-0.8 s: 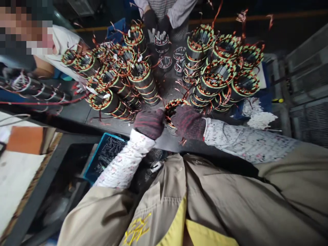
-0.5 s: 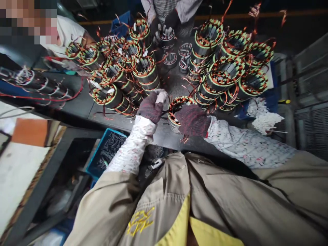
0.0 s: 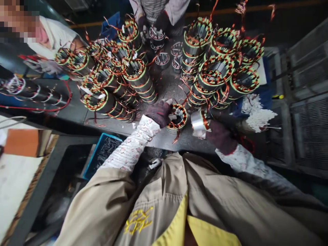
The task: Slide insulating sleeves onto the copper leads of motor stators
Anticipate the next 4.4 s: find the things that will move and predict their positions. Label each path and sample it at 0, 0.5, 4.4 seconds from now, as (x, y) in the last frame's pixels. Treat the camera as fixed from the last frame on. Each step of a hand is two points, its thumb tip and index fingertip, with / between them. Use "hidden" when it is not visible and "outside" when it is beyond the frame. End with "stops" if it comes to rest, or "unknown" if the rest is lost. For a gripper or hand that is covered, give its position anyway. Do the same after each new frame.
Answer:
left hand: (173, 114)/(170, 101) (168, 115)/(164, 110) (167, 120)/(162, 108)

